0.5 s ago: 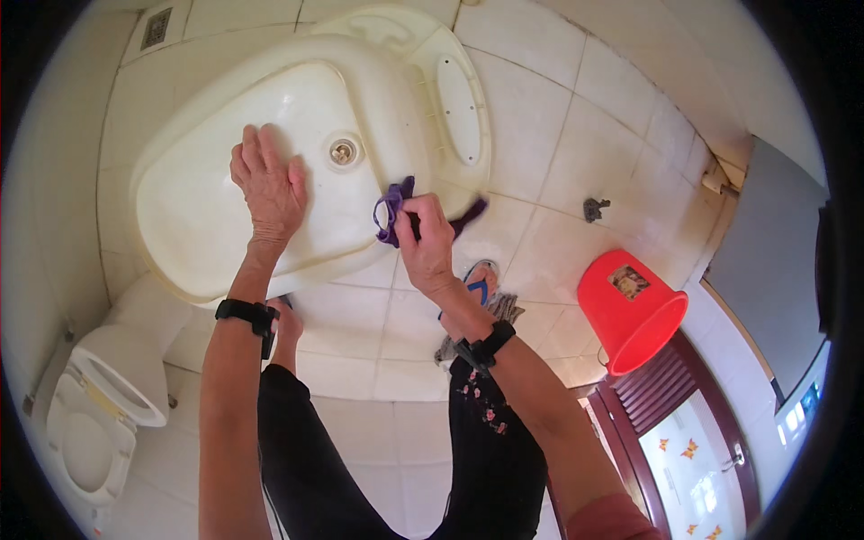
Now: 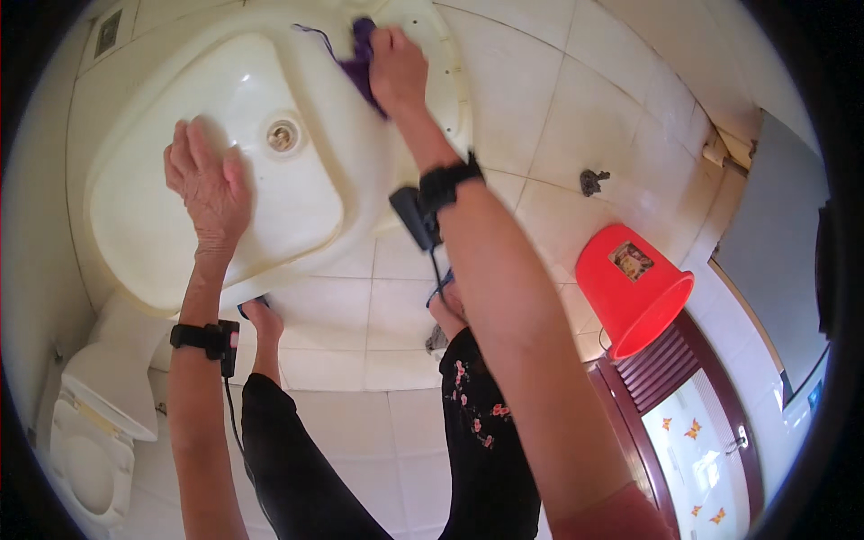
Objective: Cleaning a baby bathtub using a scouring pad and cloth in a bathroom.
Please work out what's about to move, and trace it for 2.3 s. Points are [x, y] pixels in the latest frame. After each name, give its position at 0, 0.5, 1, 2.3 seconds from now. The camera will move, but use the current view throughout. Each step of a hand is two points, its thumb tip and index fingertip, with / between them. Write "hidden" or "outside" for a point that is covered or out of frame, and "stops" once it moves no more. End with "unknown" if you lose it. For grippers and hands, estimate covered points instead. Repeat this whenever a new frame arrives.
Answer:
purple cloth: [362, 65] [389, 84] [427, 168] [437, 79]
left hand: [230, 152]/[197, 120] [210, 168]/[179, 136] [224, 159]/[190, 129] [213, 161]/[179, 134]
right hand: [380, 33]/[377, 42] [394, 31]/[403, 35] [413, 206]/[422, 188] [446, 96]/[446, 78]

